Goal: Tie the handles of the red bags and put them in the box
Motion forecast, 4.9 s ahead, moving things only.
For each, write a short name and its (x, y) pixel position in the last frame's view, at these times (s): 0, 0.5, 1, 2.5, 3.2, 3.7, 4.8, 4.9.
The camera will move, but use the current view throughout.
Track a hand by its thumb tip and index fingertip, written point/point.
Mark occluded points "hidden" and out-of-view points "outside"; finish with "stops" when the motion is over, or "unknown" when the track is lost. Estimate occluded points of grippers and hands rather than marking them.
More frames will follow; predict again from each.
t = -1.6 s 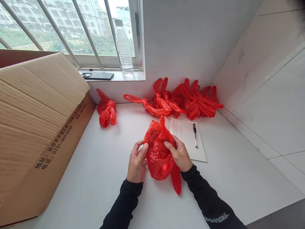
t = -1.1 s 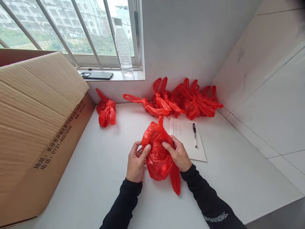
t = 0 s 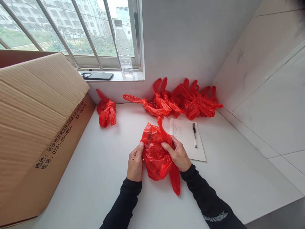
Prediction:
red plastic bag: (157, 151) (158, 156) (159, 160) (160, 149) (160, 146) (165, 143) (158, 143) (159, 143)
left hand: (145, 142)/(151, 142) (151, 145)/(155, 147) (152, 147)/(151, 144) (156, 148)/(152, 141) (153, 147)/(152, 141) (160, 155)/(159, 144) (156, 149)/(152, 142) (156, 149)/(153, 142)
right hand: (163, 142)/(162, 141) (162, 144)/(160, 143) (158, 148)/(158, 141) (165, 142)/(167, 133) (164, 144)/(165, 132) (168, 142)/(171, 130) (161, 152)/(163, 133) (162, 150)/(164, 133)

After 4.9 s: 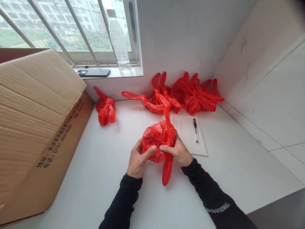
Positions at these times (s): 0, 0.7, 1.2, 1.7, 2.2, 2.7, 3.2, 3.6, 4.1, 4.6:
left hand: (156, 146)/(153, 138) (155, 145)/(152, 138) (148, 140)/(151, 141) (150, 142)/(151, 142) (157, 147)/(153, 137) (152, 143)/(154, 144) (149, 141)/(153, 140) (151, 143)/(151, 143) (153, 143)/(152, 148) (149, 140)/(152, 144)
right hand: (162, 147)/(164, 129) (162, 146)/(161, 128) (164, 145)/(164, 128) (161, 147)/(161, 128) (163, 141)/(164, 128) (162, 142)/(163, 130) (162, 142)/(162, 130) (161, 144)/(161, 131) (160, 143)/(159, 134) (161, 143)/(159, 134)

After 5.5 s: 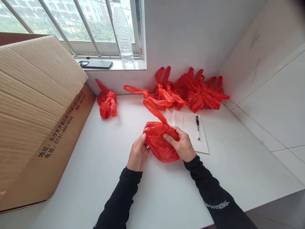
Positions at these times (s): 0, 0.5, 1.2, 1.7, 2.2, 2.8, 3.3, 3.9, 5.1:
red plastic bag: (161, 141) (164, 138) (165, 140) (165, 142) (162, 146) stops
left hand: (148, 135)/(153, 134) (156, 139)/(154, 135) (151, 136)/(152, 141) (151, 136)/(151, 143) (151, 136)/(147, 145) (146, 134)/(150, 141) (150, 135)/(149, 143) (152, 137)/(152, 141) (160, 143)/(158, 137)
right hand: (165, 135)/(165, 129) (171, 130)/(170, 130) (170, 130)/(170, 132) (169, 131)/(170, 134) (159, 146)/(163, 134) (162, 143)/(165, 133) (162, 142)/(164, 133) (161, 144)/(163, 134) (168, 135)/(166, 132)

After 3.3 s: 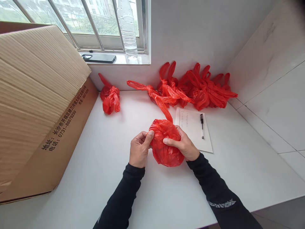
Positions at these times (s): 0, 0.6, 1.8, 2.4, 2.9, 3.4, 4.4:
red plastic bag: (166, 142) (166, 144) (165, 142) (164, 136) (159, 132) (156, 128) (159, 129)
left hand: (153, 131)/(152, 140) (156, 134)/(155, 138) (164, 139)/(161, 134) (164, 138)/(160, 129) (153, 128)/(156, 124) (164, 137)/(156, 122) (158, 134)/(153, 126)
right hand: (165, 139)/(168, 130) (164, 141)/(167, 131) (172, 132)/(169, 129) (176, 129)/(173, 125) (172, 134)/(172, 120) (172, 136)/(172, 119) (168, 135)/(164, 128)

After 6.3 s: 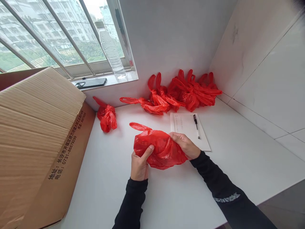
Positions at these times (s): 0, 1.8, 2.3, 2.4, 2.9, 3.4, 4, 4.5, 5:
red plastic bag: (159, 148) (107, 110) (110, 108) (112, 106) (111, 110) stops
red plastic bag: (152, 106) (152, 106) (152, 106) (152, 106) (152, 106) (148, 104) (140, 118) (141, 131) (151, 145)
left hand: (154, 145)/(151, 140) (107, 103)/(99, 100) (108, 112)/(105, 103) (105, 112)/(103, 104) (115, 112)/(108, 109) (146, 110)/(147, 106) (133, 118)/(131, 118) (131, 133)/(134, 124) (139, 143)/(140, 140)
right hand: (172, 132)/(170, 142) (151, 150)/(148, 154) unknown

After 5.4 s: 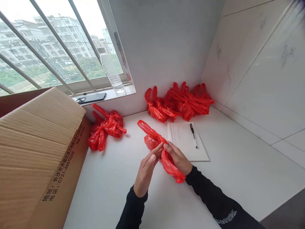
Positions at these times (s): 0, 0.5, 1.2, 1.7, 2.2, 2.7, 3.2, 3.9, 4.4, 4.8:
red plastic bag: (162, 151) (163, 159) (162, 151) (154, 147) (156, 150) (156, 149) (156, 150) (156, 152) (157, 155) (156, 155)
left hand: (152, 154)/(159, 145) (156, 154)/(153, 146) (145, 152)/(144, 147) (145, 153)/(140, 146) (147, 152)/(145, 146) (150, 155)/(143, 147) (149, 154)/(145, 146) (145, 155)/(142, 146) (150, 156)/(143, 146) (149, 155)/(143, 146)
right hand: (165, 145)/(159, 142) (164, 150)/(160, 139) (177, 137)/(166, 143) (174, 144)/(164, 136) (168, 144)/(166, 141) (174, 138)/(166, 138) (171, 143)/(167, 139) (168, 144)/(167, 146) (168, 147)/(168, 143) (168, 146)/(167, 142)

